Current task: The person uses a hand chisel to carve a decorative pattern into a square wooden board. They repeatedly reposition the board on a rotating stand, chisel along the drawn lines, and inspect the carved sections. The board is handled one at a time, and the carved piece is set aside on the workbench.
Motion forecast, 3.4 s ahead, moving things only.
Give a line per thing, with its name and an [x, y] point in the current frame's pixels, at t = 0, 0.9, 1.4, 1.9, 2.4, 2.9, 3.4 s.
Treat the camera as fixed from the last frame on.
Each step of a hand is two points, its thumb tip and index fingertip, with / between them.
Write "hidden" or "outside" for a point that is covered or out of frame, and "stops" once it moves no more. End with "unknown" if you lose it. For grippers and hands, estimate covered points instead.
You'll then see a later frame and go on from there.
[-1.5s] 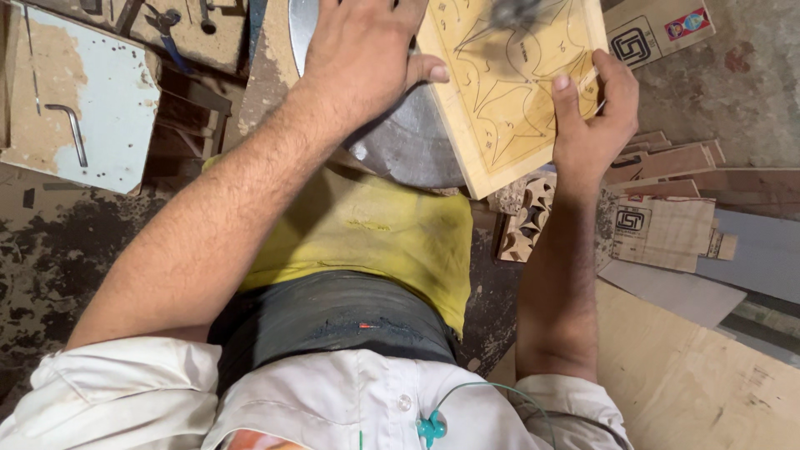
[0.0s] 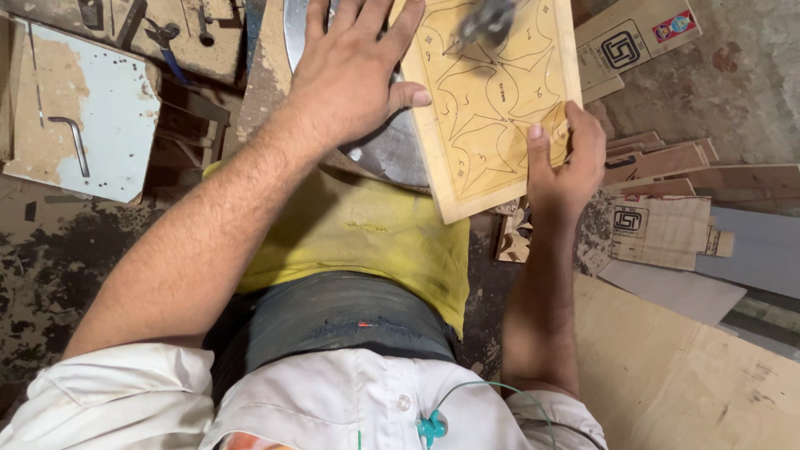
square wooden board with drawn pattern: [500, 90] [392, 111] [357, 46] [385, 58] [390, 51] [395, 49] [398, 54]
left hand: [427, 98]/outside [398, 25]/[408, 22] [392, 126]/[370, 51] [395, 173]/[385, 80] [397, 166]/[389, 77] [385, 156]/[393, 72] [382, 149]/[391, 66]
right hand: [536, 127]/[570, 106] [479, 61]/[496, 10] [442, 117]/[467, 96] [484, 60]/[485, 51] [486, 68]/[486, 65] [489, 73]/[487, 74] [490, 77]/[487, 73]

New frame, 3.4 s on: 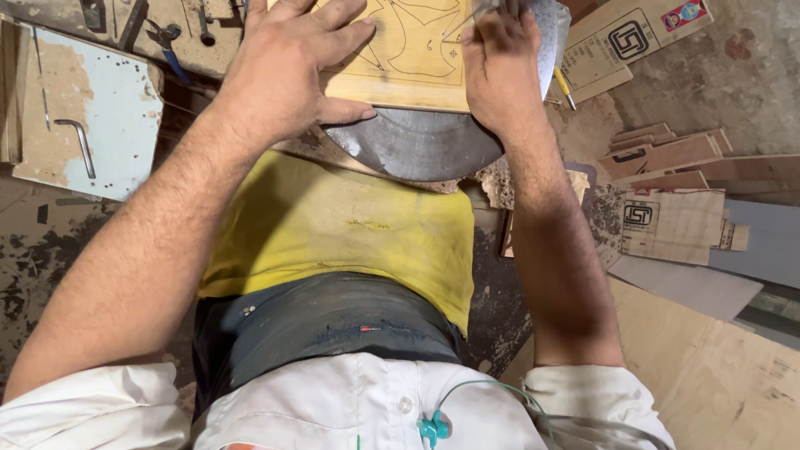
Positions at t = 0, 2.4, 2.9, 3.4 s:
square wooden board with drawn pattern: [378, 15] [437, 19] [443, 16] [451, 12]
right hand: [475, 39]/[472, 36] [464, 57]/outside [454, 67]/[510, 9] [451, 68]/[523, 18]

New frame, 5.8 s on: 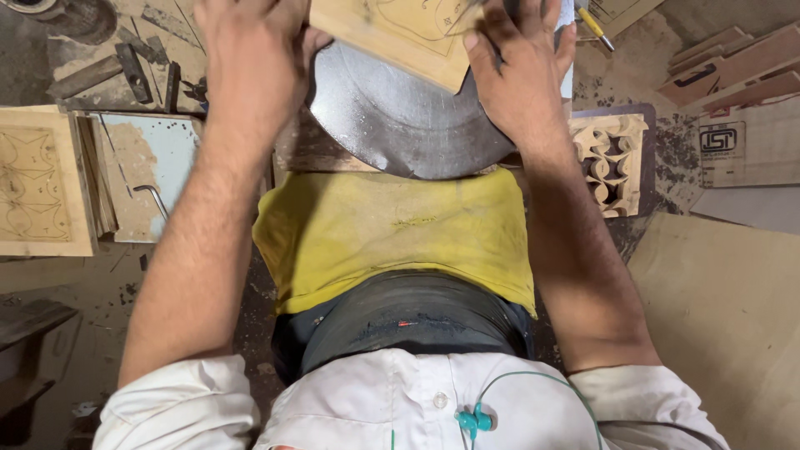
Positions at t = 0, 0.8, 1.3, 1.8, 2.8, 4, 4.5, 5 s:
square wooden board with drawn pattern: [400, 20] [347, 43] [339, 55] [336, 59] [345, 61] [347, 89] [343, 94] [337, 87]
left hand: [334, 33]/outside [368, 28]/[346, 14] [414, 16]/[392, 22] [418, 13]/[402, 17] [399, 16]/[391, 25] unknown
right hand: [472, 41]/[479, 19] [484, 24]/[489, 17] unknown

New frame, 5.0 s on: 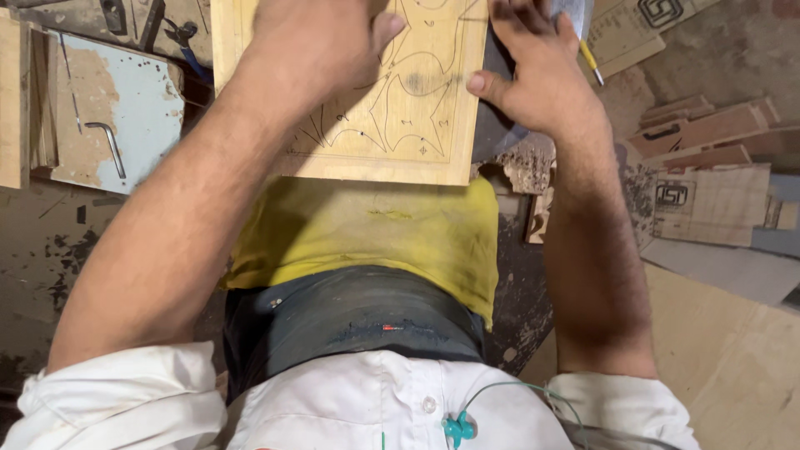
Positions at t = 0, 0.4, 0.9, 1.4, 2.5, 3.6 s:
square wooden board with drawn pattern: [355, 63] [357, 60] [358, 62] [356, 60] [360, 36] [365, 45]
right hand: [468, 87]/[489, 12] [474, 88]/outside [474, 84]/[494, 9] [471, 78]/outside [473, 73]/outside [480, 60]/[497, 1]

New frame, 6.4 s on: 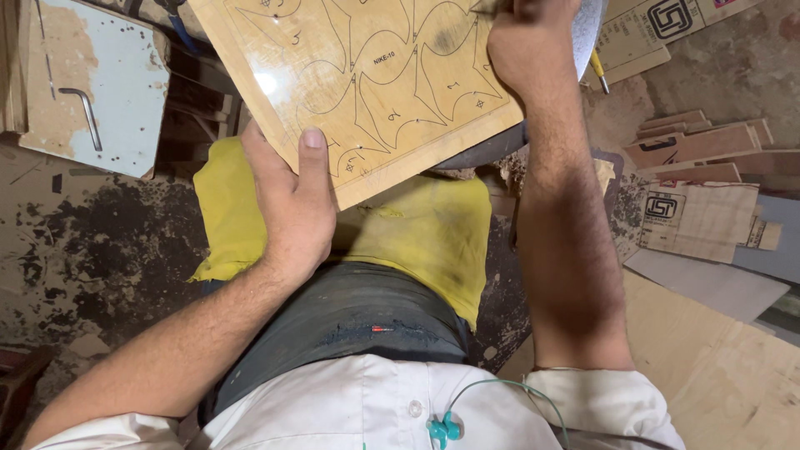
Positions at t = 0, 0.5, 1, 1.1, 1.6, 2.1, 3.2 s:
square wooden board with drawn pattern: [382, 58] [382, 55] [389, 51] [391, 55] [398, 68] [403, 82] [468, 108]
left hand: [311, 134]/[275, 104] [299, 143]/[248, 94] outside outside outside outside [419, 46]/outside
right hand: [518, 20]/outside [509, 11]/outside outside outside [488, 85]/[521, 35] [490, 84]/[514, 35] [501, 37]/[507, 9]

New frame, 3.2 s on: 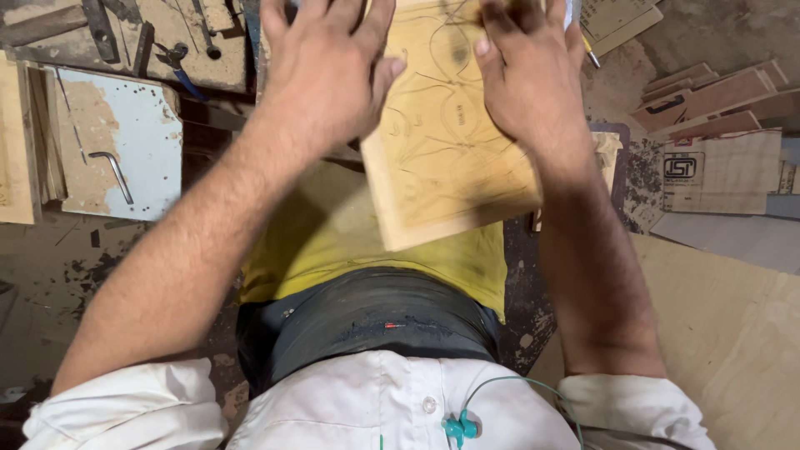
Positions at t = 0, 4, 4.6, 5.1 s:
square wooden board with drawn pattern: [459, 112] [488, 109] [478, 112] [473, 114]
left hand: [401, 62]/outside [400, 110]/[406, 26] [408, 143]/[369, 60] [396, 133]/[367, 51]
right hand: [481, 39]/[484, 10] [495, 31]/[492, 27] [487, 28]/[488, 32] [494, 38]/[490, 35]

